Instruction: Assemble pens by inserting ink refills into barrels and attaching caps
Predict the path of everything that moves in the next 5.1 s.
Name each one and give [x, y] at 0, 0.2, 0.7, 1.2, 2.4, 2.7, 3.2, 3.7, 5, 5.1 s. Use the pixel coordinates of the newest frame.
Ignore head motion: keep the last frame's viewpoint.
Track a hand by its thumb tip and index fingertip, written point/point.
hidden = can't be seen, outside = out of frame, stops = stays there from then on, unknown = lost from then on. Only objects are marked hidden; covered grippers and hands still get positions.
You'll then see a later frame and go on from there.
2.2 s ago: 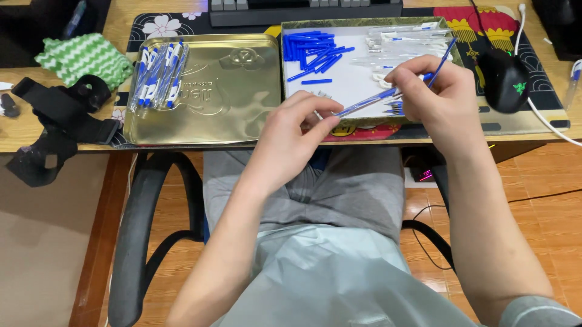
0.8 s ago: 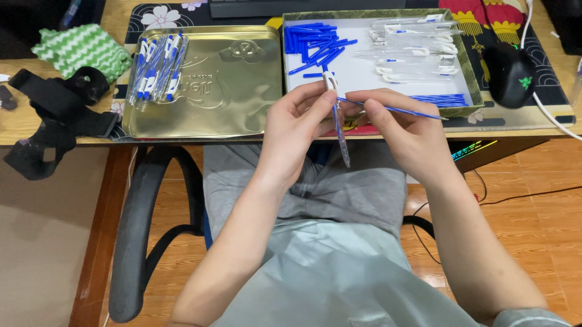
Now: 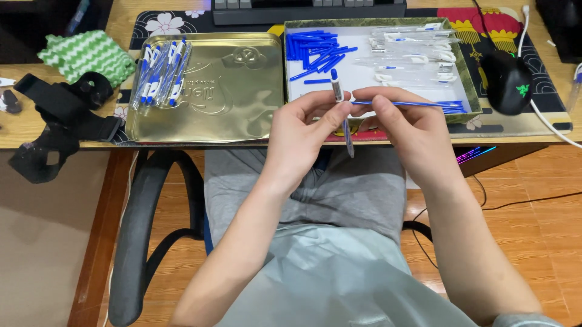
blue ink refill: [400, 104] [406, 95] [398, 97] [409, 96] [455, 67] [427, 56] [357, 27] [321, 19] [357, 91] [360, 106]
clear pen barrel with white clip: [344, 116] [345, 124] [347, 143] [352, 130] [347, 135] [355, 137] [350, 136] [337, 133] [330, 154] [332, 151]
blue plastic pen plunger: [335, 78] [332, 75] [363, 107] [363, 116] [407, 54] [393, 50] [336, 41] [304, 37] hidden hidden
blue ink refill: [347, 133] [348, 141] hidden hidden hidden hidden hidden hidden [328, 165] [332, 164]
left hand: [347, 105]/[351, 96] [345, 106]/[349, 96] [365, 134]/[358, 121] [355, 137]/[355, 125] [346, 146]/[348, 141] [354, 147]/[356, 145] [349, 145]/[351, 144] [335, 142]/[339, 142] [331, 137]/[331, 104] [332, 141]/[337, 106]
right hand: [376, 99]/[357, 98] [388, 90]/[365, 101] [361, 110]/[355, 103] [365, 104]/[362, 99] [417, 64]/[409, 61] [396, 67]/[396, 61] [351, 48]/[357, 44] [319, 37]/[317, 36] [340, 105]/[333, 118] [342, 120]/[333, 129]

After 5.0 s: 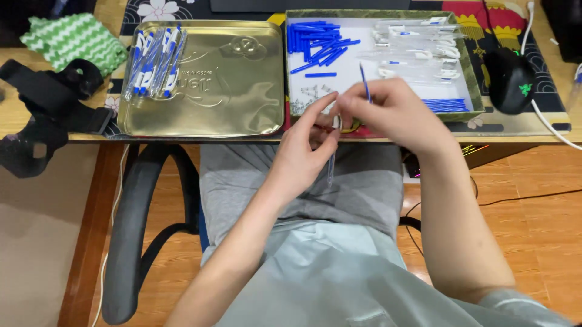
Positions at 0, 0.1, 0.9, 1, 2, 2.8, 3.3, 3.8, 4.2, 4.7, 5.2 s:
blue ink refill: [366, 86] [368, 102] [425, 108] [439, 99] hidden [436, 46] [445, 43] [404, 47] [403, 36] [326, 75] [337, 59]
clear pen barrel with white clip: [334, 150] [337, 147] [348, 115] [359, 110] hidden [418, 60] [412, 63] hidden hidden hidden hidden
blue ink refill: [332, 162] [336, 161] [345, 115] [352, 112] [325, 82] [326, 84] [328, 88] [336, 90] [349, 106] [373, 129] [372, 129]
small metal spring: hidden hidden hidden hidden [341, 44] [341, 49] [344, 52] [354, 57] [349, 59] [312, 99] hidden
left hand: [336, 133]/[337, 98] [337, 137]/[342, 101] [299, 112]/[301, 110] [308, 119]/[312, 115] [302, 123]/[312, 123] [303, 125]/[312, 126] [307, 126]/[314, 131] [309, 128]/[317, 132] [343, 157]/[346, 158] [357, 171]/[360, 168] [357, 170]/[356, 174]
right hand: [347, 100]/[340, 113] [349, 116]/[339, 125] [378, 118]/[372, 105] [386, 107]/[381, 95] outside [429, 63]/[426, 61] [418, 52]/[414, 58] [360, 61]/[354, 59] [356, 46]/[355, 55] [317, 99]/[315, 93] [339, 63]/[345, 79]

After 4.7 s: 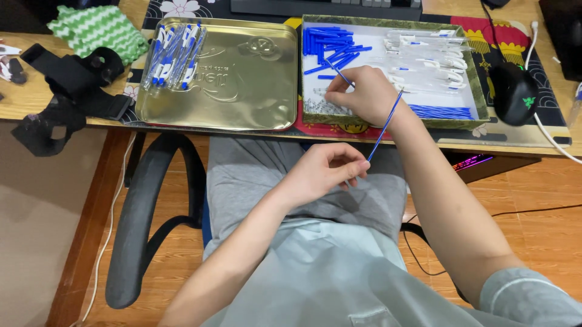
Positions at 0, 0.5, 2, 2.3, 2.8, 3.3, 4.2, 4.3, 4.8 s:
blue ink refill: [340, 74] [351, 60] [326, 73] [324, 78] [373, 75] [467, 64] [480, 99] [480, 97] [476, 101]
blue ink refill: [385, 125] [384, 125] [383, 122] [380, 122] [351, 96] [430, 66] [435, 111] stops
left hand: [367, 166]/[369, 164] [368, 164]/[366, 168] [368, 161]/[366, 167] [366, 162]/[368, 162] [352, 141]/[355, 138] [350, 140]/[358, 143] [353, 148]/[361, 151] [354, 148]/[362, 151] [361, 154]/[368, 160]
right hand: [330, 96]/[329, 91] [353, 64]/[357, 80] [322, 75]/[338, 91] [322, 83]/[317, 88] [360, 86]/[345, 87] [423, 80]/[423, 78] [458, 119]/[455, 124] [458, 118]/[455, 122] [450, 117]/[457, 126]

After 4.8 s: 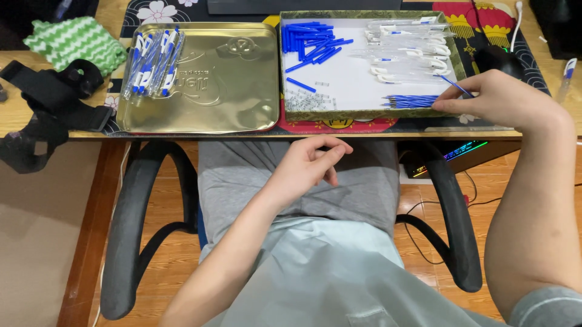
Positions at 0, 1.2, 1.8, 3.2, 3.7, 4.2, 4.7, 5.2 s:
blue ink refill: [457, 86] [455, 78] [492, 53] [499, 61] [519, 66] [369, 117] [358, 125] [343, 131]
clear pen barrel with white clip: [172, 65] [172, 65] [203, 71] [244, 88] [334, 137] [289, 145] [322, 145] [310, 135]
blue plastic pen plunger: hidden hidden hidden [200, 83] [298, 110] [280, 101] [295, 109] [283, 104]
blue ink refill: hidden hidden hidden [255, 91] [344, 146] [293, 158] [327, 152] [320, 144]
left hand: [342, 149]/[350, 153] [205, 92]/[189, 77] [195, 92]/[194, 78] [217, 79]/[204, 58] [307, 109]/[320, 110] [284, 105]/[297, 95] [308, 110]/[312, 103] [297, 107]/[296, 104]
right hand: [431, 104]/[440, 113] [434, 83]/[447, 109] [475, 53]/[452, 69] [494, 64]/[495, 54] [507, 47]/[463, 72] [358, 102]/[332, 113] [331, 119]/[316, 115] [321, 123]/[306, 118]

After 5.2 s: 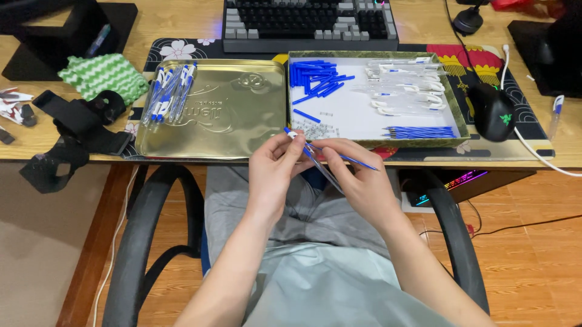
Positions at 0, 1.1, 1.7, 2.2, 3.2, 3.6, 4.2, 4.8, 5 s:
blue ink refill: [346, 158] [343, 160] [387, 128] [382, 117] [323, 60] [299, 66] [290, 64] stops
clear pen barrel with white clip: [316, 161] [305, 144] [317, 147] [328, 148] [310, 136] [305, 134] stops
blue plastic pen plunger: [290, 133] [289, 130] [319, 130] [341, 132] [311, 76] [293, 79] stops
left hand: [303, 136]/[303, 133] [305, 137]/[301, 128] [322, 150]/[322, 145] [327, 156]/[327, 151] [308, 145]/[313, 147] stops
right hand: [325, 151]/[312, 146] [319, 150]/[309, 144] [371, 126]/[350, 118] [351, 122]/[343, 120] [312, 72]/[310, 79] [297, 82]/[292, 84] [293, 86]/[291, 75] [294, 84]/[292, 74] [294, 84]/[293, 70]

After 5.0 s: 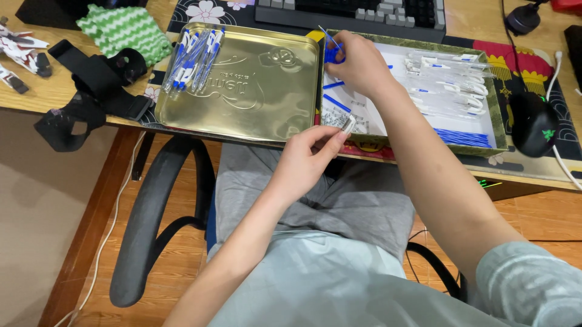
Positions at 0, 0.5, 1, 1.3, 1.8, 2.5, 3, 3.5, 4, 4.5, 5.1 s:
blue ink refill: [332, 41] [415, 78] [427, 138] [425, 122] [571, 81] [488, 67] [473, 66] [446, 84] [459, 71] [377, 101] [469, 89]
clear pen barrel with white clip: [346, 127] [359, 148] [376, 133] [397, 110] [509, 76] [457, 68] [448, 73] hidden hidden hidden hidden
blue ink refill: hidden [358, 159] [381, 136] [393, 114] [401, 129] [403, 128] [382, 117] [377, 120] [394, 139] [397, 137] [431, 103]
small metal spring: hidden hidden hidden hidden [429, 104] [429, 106] [405, 93] [402, 97] [410, 76] [356, 124] hidden
left hand: [344, 135]/[347, 137] [359, 130]/[358, 114] [339, 119]/[337, 107] [355, 138]/[361, 135] [366, 154]/[372, 159] [370, 154]/[374, 157] [351, 146]/[356, 149] [352, 146]/[353, 145] [369, 173]/[369, 168] [370, 169]/[371, 166] [347, 153]/[355, 147]
right hand: [333, 67]/[333, 51] [390, 86]/[382, 91] [390, 151]/[385, 131] [385, 126]/[380, 116] [529, 66]/[516, 57] [482, 83]/[485, 77] [461, 86]/[469, 75] [409, 87]/[394, 82] [407, 78]/[402, 70] [360, 125]/[358, 114] [425, 102]/[427, 95]

